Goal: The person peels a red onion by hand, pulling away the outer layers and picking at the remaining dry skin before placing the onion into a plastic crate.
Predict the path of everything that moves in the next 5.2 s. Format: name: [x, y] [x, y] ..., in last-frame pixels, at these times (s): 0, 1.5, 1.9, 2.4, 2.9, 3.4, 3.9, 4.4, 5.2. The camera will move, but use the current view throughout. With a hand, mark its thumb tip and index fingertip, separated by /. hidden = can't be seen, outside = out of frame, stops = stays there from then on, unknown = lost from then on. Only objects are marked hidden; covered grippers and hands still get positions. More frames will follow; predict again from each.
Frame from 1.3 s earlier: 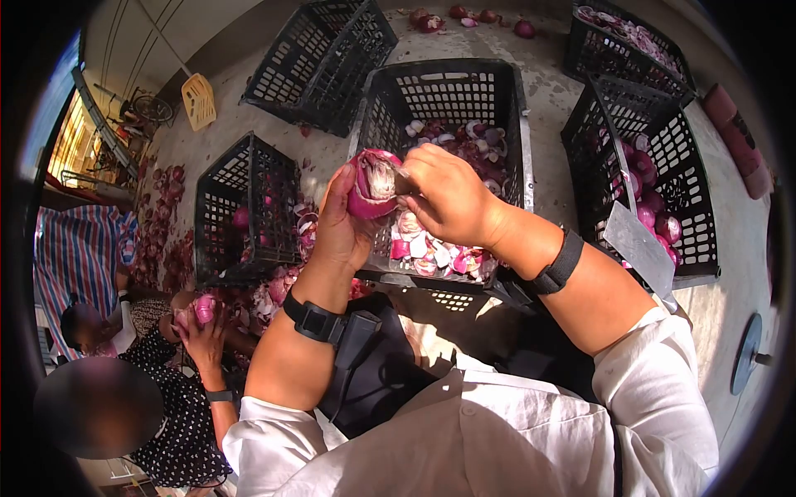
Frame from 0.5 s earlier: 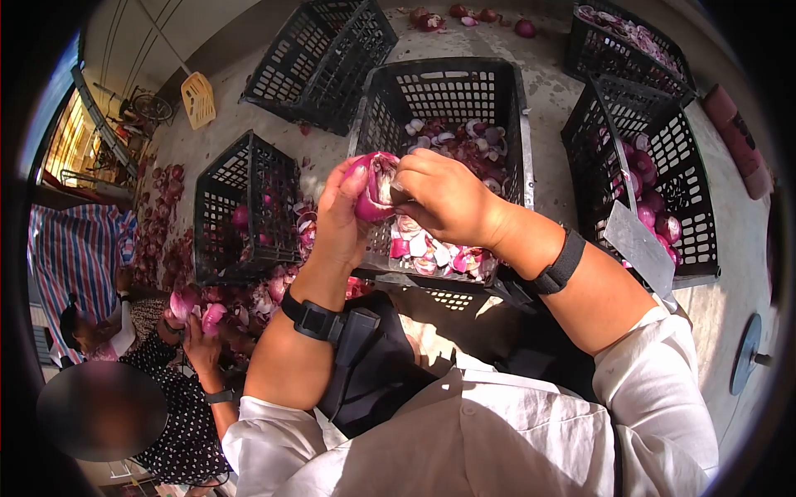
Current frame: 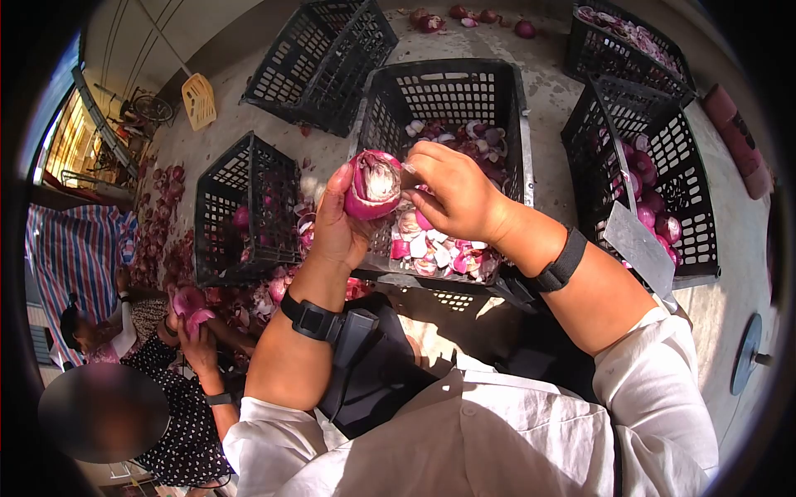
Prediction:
left hand: [336, 164]/[373, 161] [345, 170]/[368, 157] [351, 169]/[376, 160] [348, 170]/[370, 161] [358, 168]/[374, 161] [361, 174]/[372, 164] [377, 179]/[366, 164] [376, 180]/[367, 163] [410, 196]/[364, 163]
right hand: [413, 195]/[412, 174] [412, 193]/[417, 180] [414, 187]/[422, 174] [410, 200]/[417, 175] [412, 194]/[421, 182] [419, 180]/[425, 169] [416, 188]/[422, 175] [422, 177]/[430, 170] [419, 174]/[425, 168]

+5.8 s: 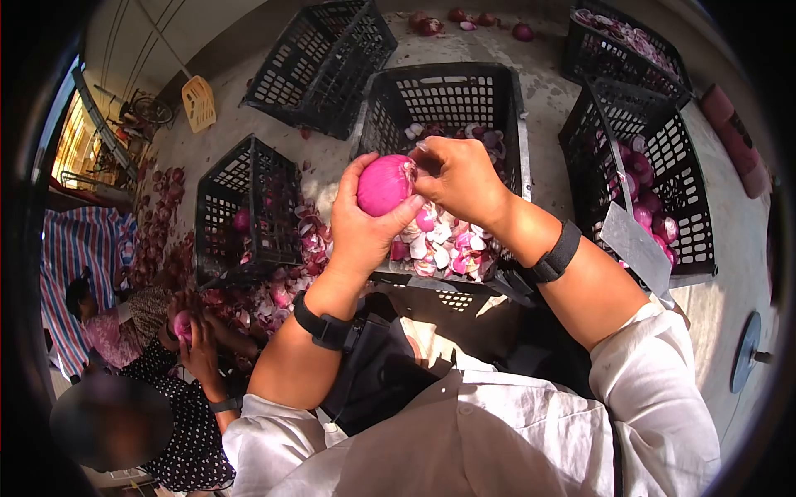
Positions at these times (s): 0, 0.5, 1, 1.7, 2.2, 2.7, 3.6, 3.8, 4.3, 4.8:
partly peeled red onion: [387, 185] [387, 184] [385, 183] [359, 178] [374, 193] [399, 196] [401, 170] [401, 172] stops
left hand: [421, 200]/[376, 157] [413, 196]/[377, 157] [393, 185]/[373, 155] [338, 169]/[353, 159] [314, 175]/[370, 162] [337, 164]/[384, 159] [398, 199]/[386, 187] [402, 201]/[393, 189] [398, 202]/[390, 193] [395, 201]/[391, 197]
right hand: [415, 175]/[415, 158] [423, 160]/[417, 151] [414, 164]/[409, 153] [421, 167]/[408, 156] [416, 176]/[405, 142] [407, 243]/[384, 159] [406, 203]/[402, 118] [410, 203]/[402, 120] [406, 206]/[398, 124] [411, 202]/[391, 130]

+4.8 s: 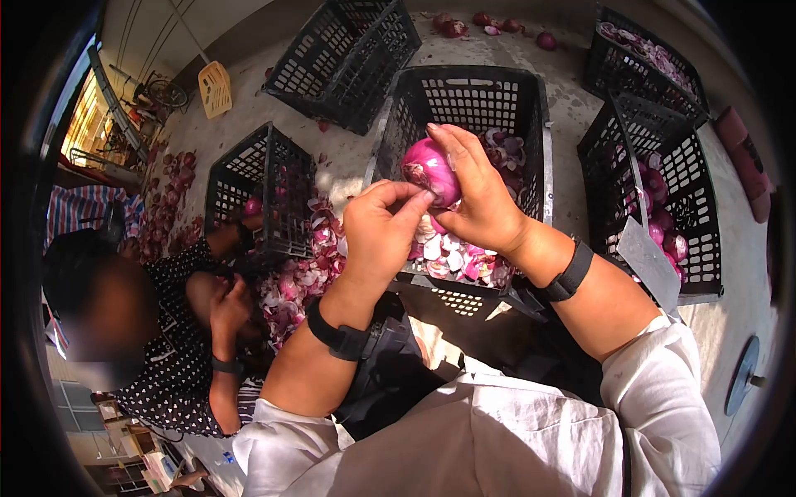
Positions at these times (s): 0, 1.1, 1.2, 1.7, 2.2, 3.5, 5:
left hand: [427, 198]/[422, 194] [429, 203]/[419, 196] [432, 203]/[422, 191] [427, 204]/[422, 195] [425, 198]/[417, 193] [405, 198]/[408, 178] [418, 205]/[408, 202]
right hand: [441, 201]/[432, 124] [429, 213]/[432, 135] [432, 213]/[434, 133] [433, 212]/[429, 137] [431, 218]/[430, 140] [429, 221]/[430, 140] [435, 211]/[437, 133]

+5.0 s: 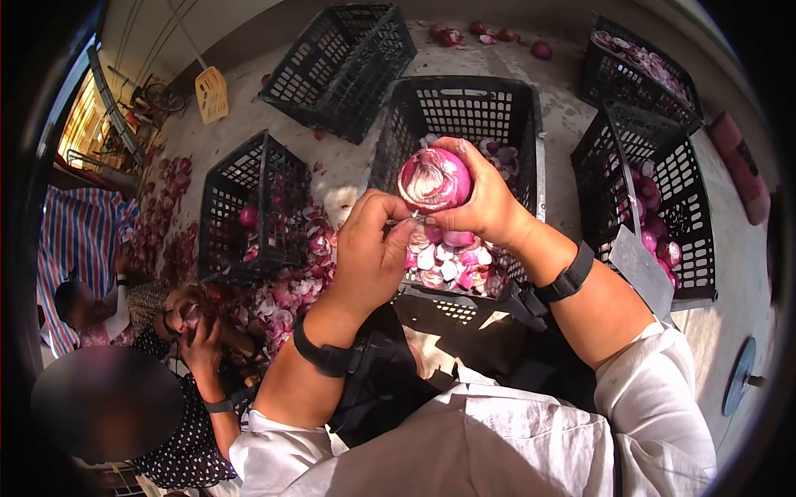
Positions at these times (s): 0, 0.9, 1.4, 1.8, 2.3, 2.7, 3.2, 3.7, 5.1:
partly peeled red onion: [434, 181] [428, 191] [427, 198] [425, 201] [430, 195] [433, 193] [432, 196] [434, 186] [432, 206]
left hand: [413, 220]/[403, 216] [421, 222]/[415, 209] [421, 228]/[416, 220] [420, 230]/[415, 223] [420, 227]/[418, 218] [418, 222]/[419, 217] [420, 225]/[413, 215] [417, 248]/[417, 234] [404, 212]/[397, 199]
right hand: [429, 224]/[431, 147] [427, 230]/[424, 149] [431, 232]/[418, 160] [431, 230]/[417, 161] [430, 239]/[420, 160] [432, 238]/[419, 160] [435, 241]/[416, 169] [443, 234]/[422, 148] [431, 242]/[418, 176]

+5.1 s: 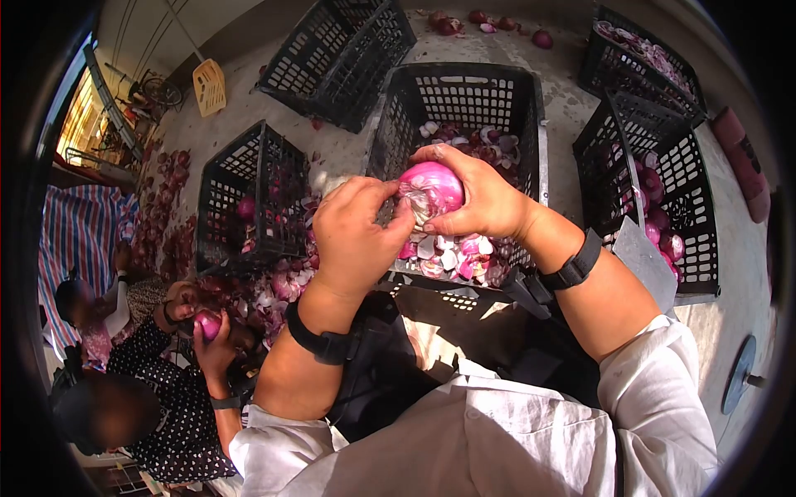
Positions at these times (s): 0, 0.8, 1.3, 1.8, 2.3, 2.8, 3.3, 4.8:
partly peeled red onion: [430, 193] [427, 193] [452, 171] [441, 177] [433, 186] stops
left hand: [401, 199]/[393, 185] [397, 200]/[390, 196] [383, 184]/[376, 188] [400, 192]/[391, 177] [404, 195]/[396, 180] [404, 196]/[397, 181] [394, 187]/[391, 177] [394, 191]/[391, 180]
right hand: [429, 230]/[415, 162] [430, 221]/[427, 160] [457, 196]/[437, 137] [441, 205]/[432, 139] [433, 214]/[427, 142] [430, 216]/[425, 150] [420, 219]/[423, 153] [431, 213]/[421, 149]

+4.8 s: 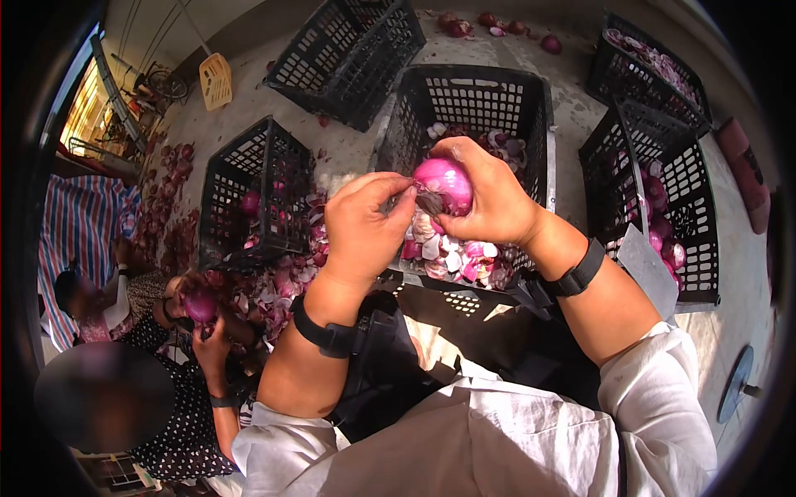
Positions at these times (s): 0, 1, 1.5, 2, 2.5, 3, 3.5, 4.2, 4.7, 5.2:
partly peeled red onion: [442, 189] [448, 184] [442, 187] [439, 188] [435, 192] [431, 192] [430, 190] [439, 168] [438, 172] [435, 180]
left hand: [408, 191]/[405, 179] [413, 191]/[411, 167] [412, 195]/[407, 186] [416, 198]/[409, 191] [417, 196]/[410, 185] [411, 196]/[405, 192] [414, 200]/[409, 193] [474, 250]/[472, 244] [421, 202]/[416, 193] [424, 190]/[414, 179]
right hand: [444, 214]/[437, 150] [444, 213]/[440, 147] [439, 216]/[438, 149] [431, 225]/[428, 151] [431, 235]/[423, 154] [429, 224]/[426, 153] [429, 223]/[426, 152] [425, 196]/[447, 136] [428, 208]/[441, 135] [430, 208]/[434, 141]

